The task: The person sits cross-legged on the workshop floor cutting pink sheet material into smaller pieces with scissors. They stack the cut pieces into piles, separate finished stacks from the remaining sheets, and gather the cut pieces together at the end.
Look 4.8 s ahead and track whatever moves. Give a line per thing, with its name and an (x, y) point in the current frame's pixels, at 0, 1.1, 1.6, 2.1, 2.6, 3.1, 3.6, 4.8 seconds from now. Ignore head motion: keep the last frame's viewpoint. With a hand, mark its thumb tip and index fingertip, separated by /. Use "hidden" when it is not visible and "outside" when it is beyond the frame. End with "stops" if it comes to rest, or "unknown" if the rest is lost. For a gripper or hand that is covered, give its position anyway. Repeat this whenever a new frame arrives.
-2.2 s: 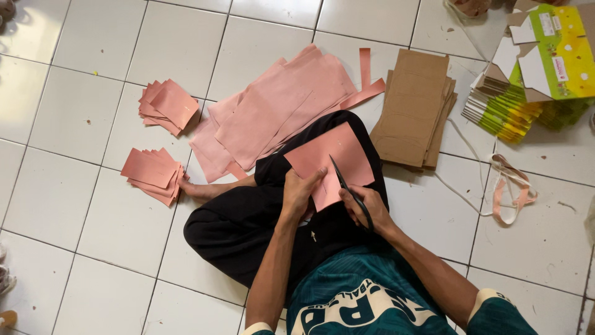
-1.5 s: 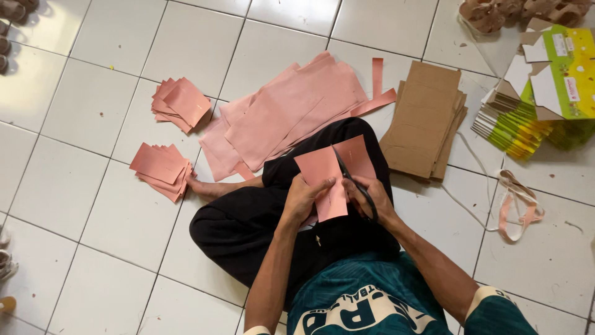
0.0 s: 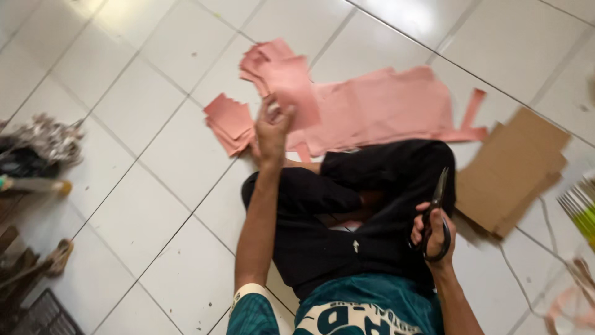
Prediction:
black scissors: (434, 216) (354, 187) (356, 214) stops
small pink sheet piece: (293, 91) (283, 58) stops
thick stack of long pink sheets: (381, 110) (381, 110) (377, 110) (370, 113) (361, 111) (374, 113) (364, 113) (419, 120)
left hand: (294, 108)/(281, 96) (298, 118)/(287, 105) (315, 108)/(308, 102) (314, 119)/(314, 111) (299, 92)/(288, 89) (330, 139)/(324, 109) (317, 104)/(315, 106) (319, 111)/(299, 110)
right hand: (439, 211)/(420, 209) (352, 199)/(361, 182) (352, 100)/(357, 80) (354, 111)/(356, 101) (364, 115)/(371, 109) (426, 103)/(408, 96) (359, 111)/(357, 88) (409, 106)/(407, 96)

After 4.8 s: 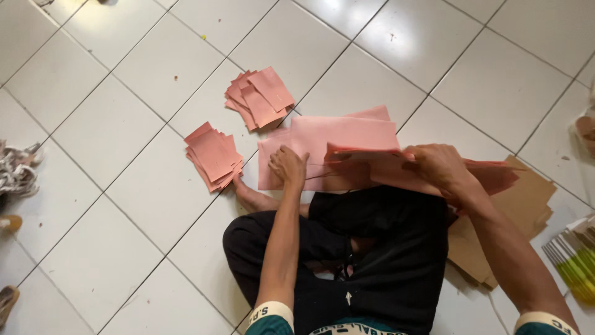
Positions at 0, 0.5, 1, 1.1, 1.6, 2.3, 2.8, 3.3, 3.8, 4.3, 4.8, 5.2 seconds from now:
thick stack of long pink sheets: (414, 169) (529, 138) (421, 263) (423, 260) (423, 266) (391, 263) (400, 264) (397, 258) (421, 270) (436, 270) (437, 272) (588, 297)
left hand: (308, 151)/(287, 149) (329, 179)/(314, 164) (397, 250)/(398, 241) (387, 248)/(391, 244) (376, 250)/(385, 258) (379, 252)/(391, 261) (394, 259)/(405, 265) (411, 261)/(422, 264) (381, 254)/(389, 248) (337, 259)/(343, 238) (354, 205)/(347, 188) (343, 191)/(343, 180)
right hand: (406, 160)/(404, 148) outside (457, 257)/(464, 243) (453, 267)/(461, 259) (465, 272)/(463, 259) (443, 291)/(427, 273) (457, 278)/(444, 271) (446, 267)/(440, 265) (495, 263)/(469, 253) (486, 270)/(464, 254) (478, 268)/(460, 253) outside

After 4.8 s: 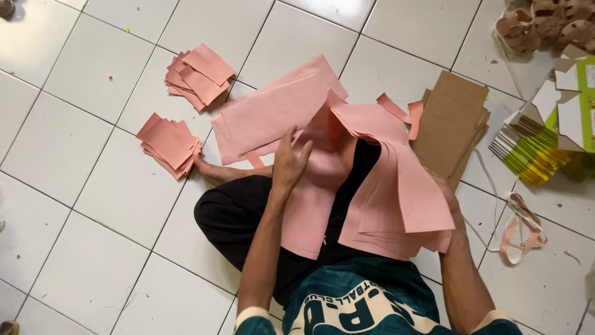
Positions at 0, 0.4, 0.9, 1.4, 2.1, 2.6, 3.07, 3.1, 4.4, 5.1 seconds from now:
thick stack of long pink sheets: (390, 181) (513, 163) (327, 198) (343, 207) (332, 220) (346, 226) (366, 233) (367, 232) (319, 161) (448, 158)
left hand: (306, 144)/(297, 131) (297, 138)/(295, 129) (294, 141)/(293, 139) (312, 196)/(319, 186) (318, 190)/(317, 174) (275, 125)/(274, 120) (274, 175)/(276, 169) (282, 184)/(281, 179) (307, 160)/(312, 152) (314, 120)/(305, 107)
right hand: (423, 168)/(409, 161) (554, 141)/(536, 125) (350, 194)/(352, 190) (370, 167)/(364, 143) (353, 196)/(347, 187) (402, 251)/(379, 241) (436, 256)/(410, 252) (430, 253)/(406, 249) (360, 156)/(361, 141) (495, 165)/(493, 150)

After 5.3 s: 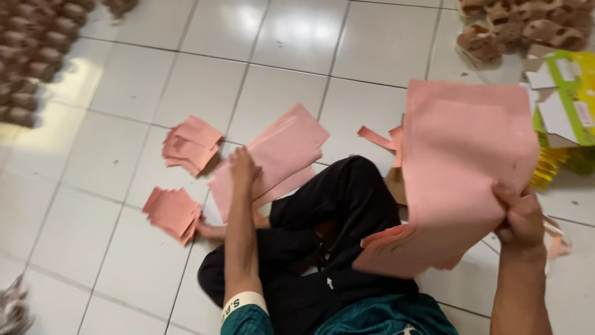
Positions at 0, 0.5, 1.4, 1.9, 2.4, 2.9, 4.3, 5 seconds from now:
black scissors: hidden (318, 254) hidden hidden hidden (317, 254) (427, 191) (427, 191)
thick stack of long pink sheets: (460, 172) (428, 157) (425, 150) stops
thin stack of long pink sheets: (271, 160) (282, 151) (284, 157) (287, 167) (193, 135) (148, 183) (341, 221) (343, 215)
pair of pink offcut strips: (385, 141) (385, 141) (485, 151) (491, 279) (569, 292) stops
single pink offcut strip: hidden hidden hidden hidden (247, 207) (268, 251) (408, 304) hidden
left hand: (266, 169)/(244, 139) (271, 176)/(244, 172) (268, 178)/(244, 175) (265, 184)/(256, 182) (203, 167)/(197, 165) (186, 226)/(175, 215) (329, 232)/(309, 210) (170, 205)/(148, 227)
right hand: (498, 182)/(498, 163) (443, 151)/(476, 134) (504, 152)/(508, 146) (512, 294)/(518, 285) (412, 251)/(417, 243) (325, 234)/(333, 208) (364, 168)/(362, 162) (184, 137)/(197, 117)

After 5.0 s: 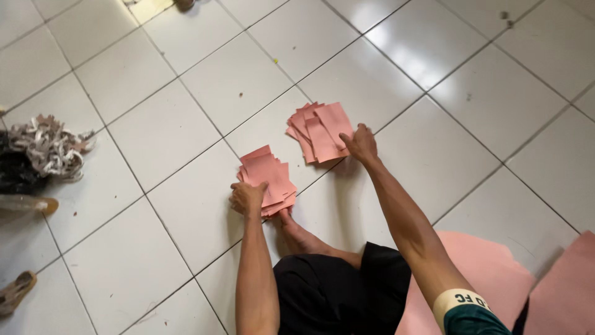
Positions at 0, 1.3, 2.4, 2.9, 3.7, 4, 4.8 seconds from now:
pile of small pink cut pieces: (321, 132) (318, 135) (542, 215) outside (523, 215) (531, 240) (521, 246)
pile of small pink cut pieces: (267, 181) (267, 179) (518, 255) (522, 215) (507, 207) (509, 233) (499, 243)
thin stack of long pink sheets: (479, 274) (479, 274) (479, 274) (479, 274) (479, 274) (479, 274) outside
left hand: (269, 182)/(235, 187) (267, 177)/(256, 173) (505, 205)/(507, 210) (499, 206)/(496, 205) (483, 207)/(497, 208) (483, 215)/(492, 225) outside/(401, 311)
right hand: (335, 134)/(357, 123) (322, 142)/(326, 136) (557, 231)/(564, 218) outside (551, 232)/(564, 228) (542, 253)/(559, 250) outside

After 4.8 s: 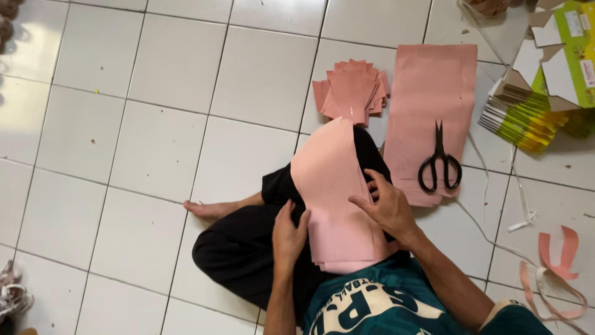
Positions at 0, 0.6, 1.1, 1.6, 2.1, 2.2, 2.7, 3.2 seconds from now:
thin stack of long pink sheets: (337, 197) (340, 189) (354, 217) (333, 160) (176, 75) (160, 61) (88, 143) hidden
single pink offcut strip: (394, 247) (416, 257) (534, 282) stops
left hand: (307, 209)/(296, 200) (324, 211)/(321, 197) (332, 224)/(321, 191) (291, 148)/(298, 136) (106, 54)/(91, 40) (71, 28)/(63, 22) outside unknown
right hand: (352, 199)/(367, 169) (397, 235)/(391, 221) (494, 243)/(454, 216) (345, 152)/(331, 121) (202, 60)/(205, 61) (193, 42)/(193, 44) (306, 133)/(262, 110) unknown

